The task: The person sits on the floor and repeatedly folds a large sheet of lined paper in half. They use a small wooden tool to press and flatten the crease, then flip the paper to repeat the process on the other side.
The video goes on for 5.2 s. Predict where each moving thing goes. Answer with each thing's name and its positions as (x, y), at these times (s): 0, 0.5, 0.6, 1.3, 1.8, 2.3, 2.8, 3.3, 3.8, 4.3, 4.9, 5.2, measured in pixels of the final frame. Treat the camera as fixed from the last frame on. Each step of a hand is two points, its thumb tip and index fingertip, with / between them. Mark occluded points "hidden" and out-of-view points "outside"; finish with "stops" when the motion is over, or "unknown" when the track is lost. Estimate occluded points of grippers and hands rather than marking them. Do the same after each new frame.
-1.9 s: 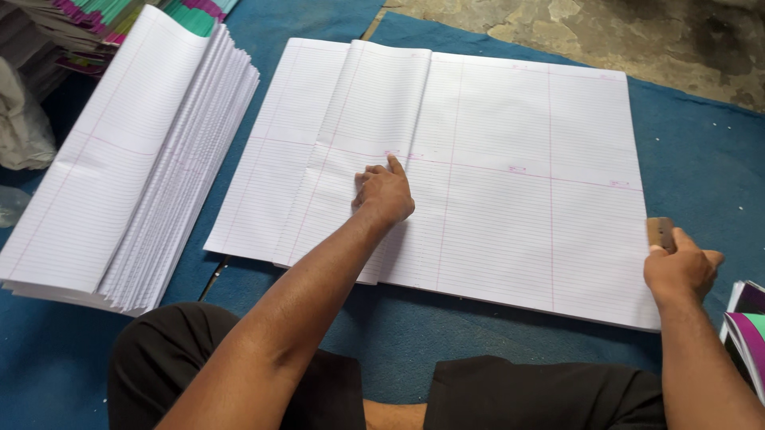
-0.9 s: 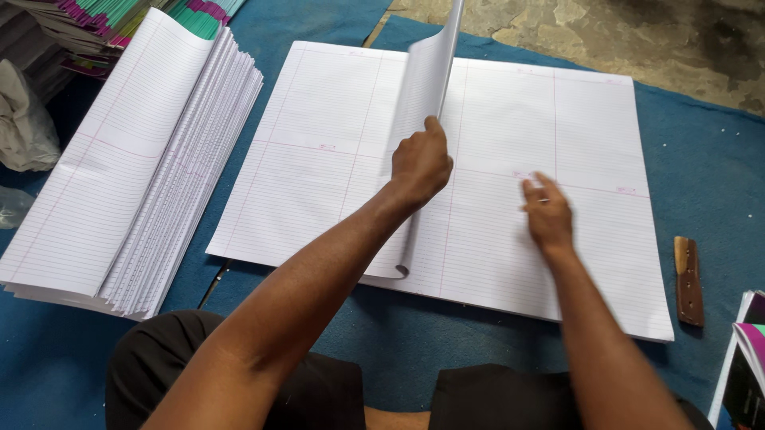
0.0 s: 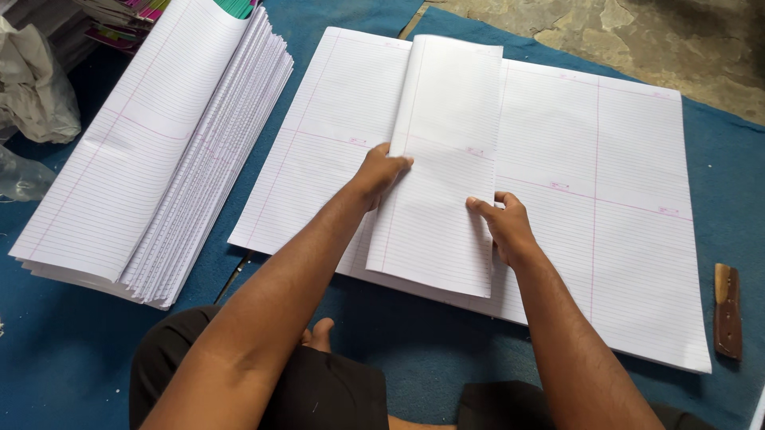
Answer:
folded bundle of lined paper: (442, 167) (427, 168) (427, 167) (398, 147) (257, 118) (146, 134) (158, 143) (159, 148) (163, 149) (148, 133) stops
left hand: (408, 163)/(400, 155) (392, 169)/(393, 172) (395, 159)/(386, 172) (365, 139)/(352, 140) (232, 99)/(206, 87) (110, 114)/(92, 126) (120, 136)/(107, 139) (126, 143)/(113, 141) (124, 138)/(101, 110) (327, 171)/(328, 155) (428, 245)/(416, 213) (488, 265)/(484, 239)
right hand: (471, 201)/(490, 199) (454, 197)/(464, 205) (453, 193)/(462, 204) (407, 176)/(414, 175) (264, 146)/(270, 143) (141, 164)/(178, 154) (154, 182)/(202, 155) (158, 187)/(224, 149) (165, 180)/(229, 154) (363, 215)/(373, 194) (507, 254)/(523, 232) (593, 280)/(614, 263)

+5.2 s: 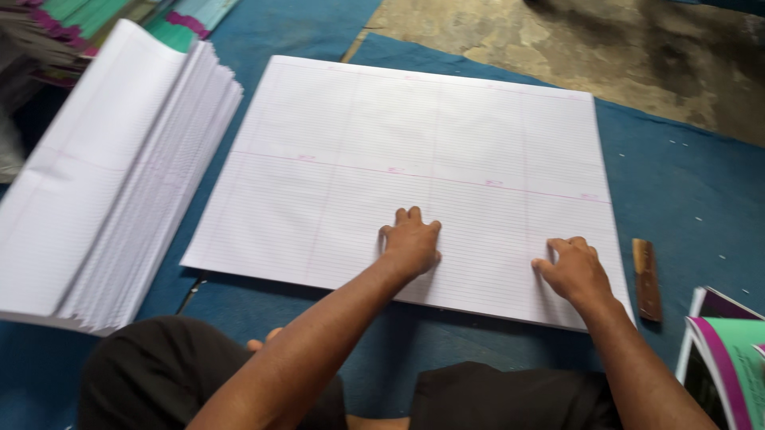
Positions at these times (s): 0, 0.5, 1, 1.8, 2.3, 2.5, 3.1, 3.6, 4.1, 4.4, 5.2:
bunch of large lined paper sheets: (424, 179) (424, 179) (413, 179) (412, 178) (412, 179) (408, 179) (400, 179) stops
left hand: (437, 257)/(433, 234) (506, 269)/(511, 258) (509, 270)/(514, 256) (508, 268)/(516, 254) (529, 268)/(530, 258) (587, 266)/(568, 257) (547, 182)/(551, 196) (531, 159)/(542, 176) (556, 151)/(548, 162) (576, 165)/(542, 161) (566, 189)/(568, 160)
right hand: (534, 262)/(553, 244) (602, 284)/(619, 284) (608, 287)/(624, 285) (617, 285)/(624, 274) (622, 308)/(622, 326) (622, 314)/(631, 338) (572, 312)/(596, 327) (585, 320)/(617, 333) (586, 322)/(617, 335) (584, 323)/(612, 335) (583, 324)/(611, 335)

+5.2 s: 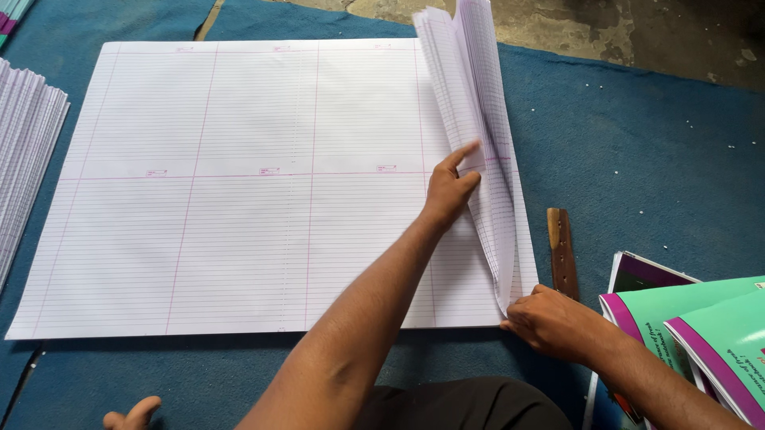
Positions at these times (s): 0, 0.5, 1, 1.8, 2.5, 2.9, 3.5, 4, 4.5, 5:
left hand: (476, 177)/(478, 142) (491, 161)/(476, 151) (486, 175)/(460, 127) (495, 164)/(482, 152) (491, 160)/(489, 156) (496, 166)/(487, 157) (484, 168)/(482, 178) (471, 161)/(473, 174) (475, 153)/(456, 126) (479, 153)/(480, 152)
right hand: (501, 331)/(531, 339) (503, 332)/(532, 339) (503, 332)/(532, 342) (503, 332)/(531, 339) (503, 331)/(532, 341) (503, 333)/(531, 341) (509, 329)/(537, 342) (509, 267)/(547, 283) (519, 169)/(512, 184) (529, 210)/(530, 221)

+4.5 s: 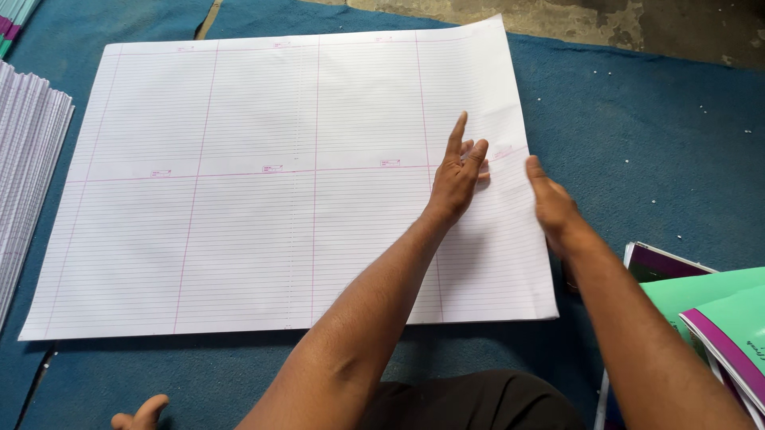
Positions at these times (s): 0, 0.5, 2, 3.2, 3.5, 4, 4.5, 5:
bunch of large lined paper sheets: (307, 173) (306, 173) (284, 184) (199, 182) (192, 183) (197, 181) (203, 181) (211, 181)
left hand: (482, 145)/(462, 118) (486, 145)/(487, 145) (196, 192)/(185, 187) (80, 198)/(73, 197) (77, 201)/(60, 203) (63, 202)/(62, 202) (66, 204)/(65, 203) (243, 222)/(220, 186)
right hand: (528, 161)/(520, 177) (538, 203)/(539, 214) (326, 215)/(361, 167) (256, 203)/(281, 163) (260, 185)/(287, 152) (270, 185)/(293, 150) (271, 192)/(290, 161) (273, 191)/(290, 160)

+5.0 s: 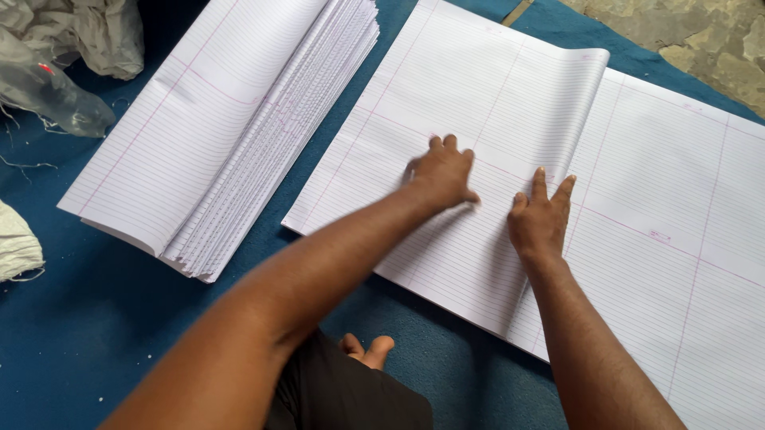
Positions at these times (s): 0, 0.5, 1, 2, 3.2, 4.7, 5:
small flat wooden creasing tool: outside outside outside outside (557, 256) (607, 82) (608, 74)
left hand: (475, 207)/(462, 164) (481, 223)/(481, 156) (478, 218)/(484, 150) (474, 218)/(481, 153) (476, 214)/(508, 161) (465, 203)/(508, 162) (462, 195)/(504, 163)
right hand: (518, 193)/(542, 171) (521, 197)/(548, 173) (633, 266)/(648, 248) outside (528, 262)/(522, 234) (595, 101)/(609, 77) (596, 92)/(611, 70)

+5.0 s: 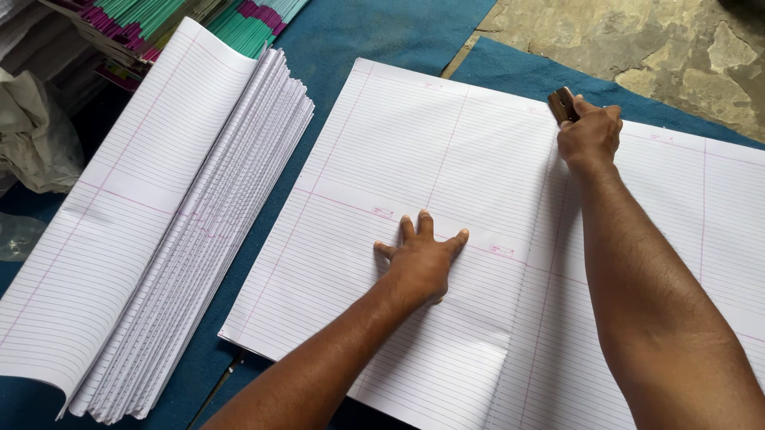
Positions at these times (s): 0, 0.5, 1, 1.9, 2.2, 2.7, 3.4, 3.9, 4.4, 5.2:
bunch of large lined paper sheets: (406, 227) (412, 229) (412, 228) (408, 235) (410, 232) (409, 232) (412, 227) (408, 227) (418, 234) (491, 266)
small flat wooden creasing tool: (569, 115) (556, 152) (543, 244) outside outside (653, 365) (708, 397) (708, 397) (708, 397) hidden
left hand: (423, 277)/(467, 231) (434, 299)/(469, 232) (440, 300)/(451, 223) (436, 302)/(423, 242) (435, 300)/(424, 239) (438, 299)/(427, 249) (445, 293)/(433, 249) (445, 296)/(431, 260) (428, 262)/(412, 238) (370, 240)/(370, 235)
right hand: (565, 126)/(577, 100) (550, 162)/(554, 134) (541, 248)/(536, 216) outside/(487, 421) outside (639, 365)/(646, 328) (569, 292)/(572, 281) (518, 253)/(524, 271) (534, 256)/(529, 272) (619, 271)/(611, 277)

